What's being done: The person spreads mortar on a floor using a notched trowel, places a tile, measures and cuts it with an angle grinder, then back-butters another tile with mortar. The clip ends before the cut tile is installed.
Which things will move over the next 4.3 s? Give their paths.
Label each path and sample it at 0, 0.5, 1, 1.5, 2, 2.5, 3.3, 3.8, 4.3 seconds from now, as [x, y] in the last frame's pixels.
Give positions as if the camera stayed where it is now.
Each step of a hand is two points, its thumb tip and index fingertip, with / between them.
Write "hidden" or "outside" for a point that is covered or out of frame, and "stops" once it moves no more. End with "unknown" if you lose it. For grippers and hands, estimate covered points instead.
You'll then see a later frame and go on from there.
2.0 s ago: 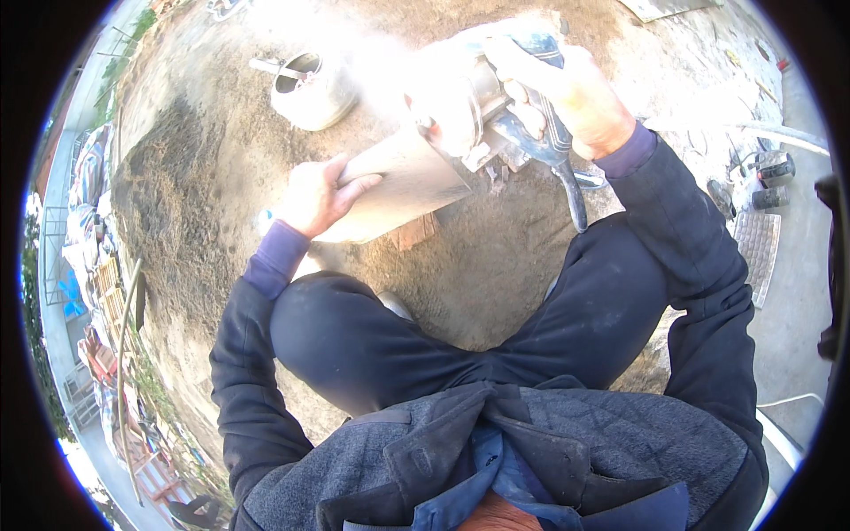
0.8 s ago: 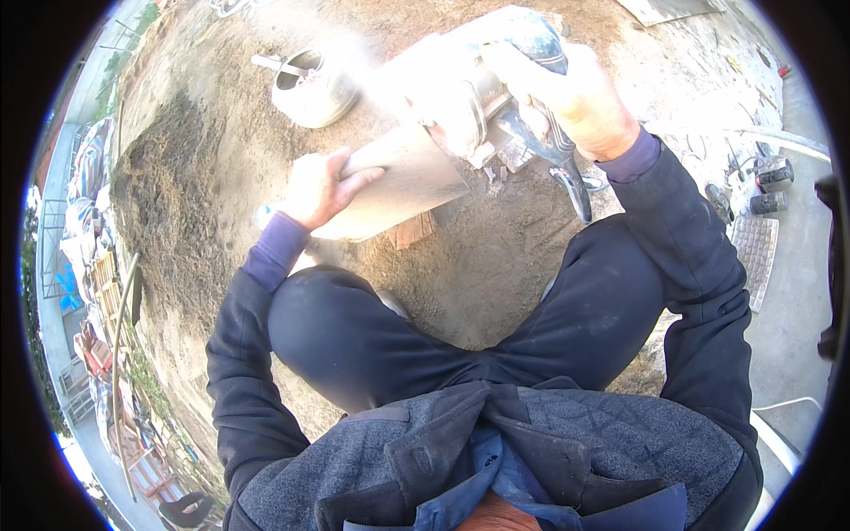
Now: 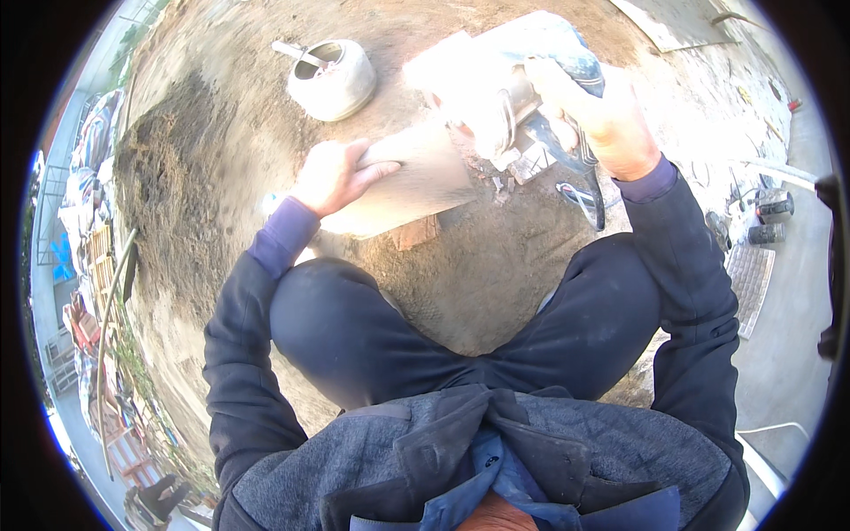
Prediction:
blue handheld power tile cutter: [529, 93] [530, 97] [524, 99] [520, 95] [531, 90] [535, 93] [519, 103] [531, 95] [522, 119]
left hand: [397, 169]/[366, 162] [402, 167]/[372, 160] [402, 168]/[372, 162] [396, 167]/[374, 152] [396, 162]/[369, 156] [391, 158]/[364, 154] [377, 159]/[360, 148] [383, 159]/[359, 154] [368, 160]/[342, 160]
right hand: [542, 81]/[522, 74] [564, 97]/[535, 69] [556, 98]/[528, 72] [530, 94]/[502, 75] [537, 79]/[515, 68] [532, 80]/[513, 63] [518, 75]/[506, 74] [530, 45]/[513, 57] [519, 82]/[510, 84]

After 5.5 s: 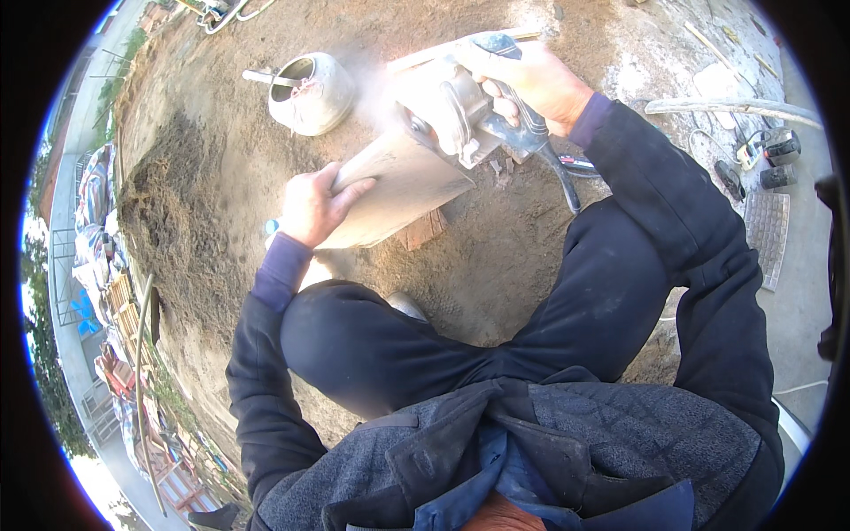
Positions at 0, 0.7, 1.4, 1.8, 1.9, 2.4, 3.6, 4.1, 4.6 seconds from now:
beige paving tile: [392, 190] [393, 188] [376, 190] [333, 197] [342, 202] [377, 143] [475, 191] [622, 392] [614, 403]
blue handheld power tile cutter: [467, 104] [482, 46] [494, 98] [481, 114] [495, 113] [528, 85] stops
left hand: [371, 184]/[343, 186] [367, 180]/[341, 182] [355, 188]/[327, 199] [322, 199]/[292, 193] [344, 203]/[313, 202] [355, 158]/[326, 161] [472, 177]/[464, 150] [632, 379]/[644, 364] [624, 402]/[639, 392]
right hand: [463, 60]/[464, 75] outside [491, 69]/[488, 76] [477, 90]/[475, 90] [497, 97]/[497, 98] [545, 102]/[560, 93] [573, 507]/[592, 514] outside outside

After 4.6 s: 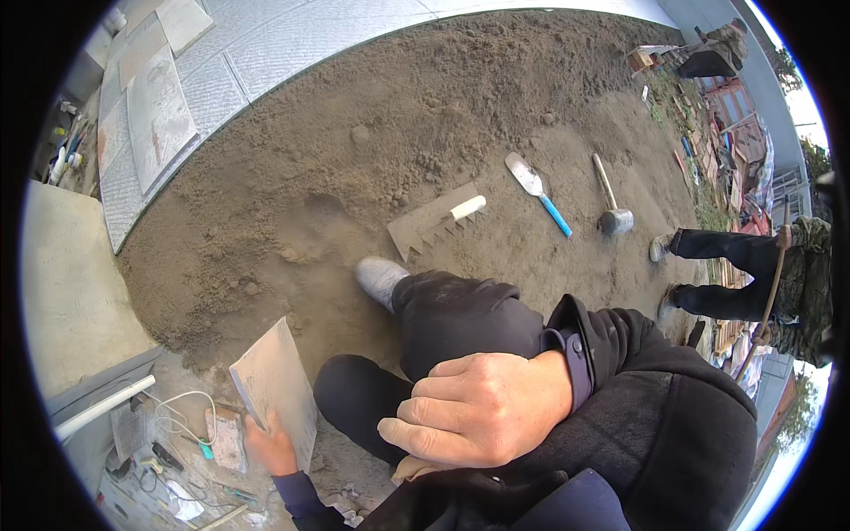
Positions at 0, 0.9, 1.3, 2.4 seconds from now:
left hand: [272, 411]/[259, 414] [276, 394]/[264, 410] unknown
right hand: [417, 461]/[393, 420] [387, 426]/[420, 404] unknown

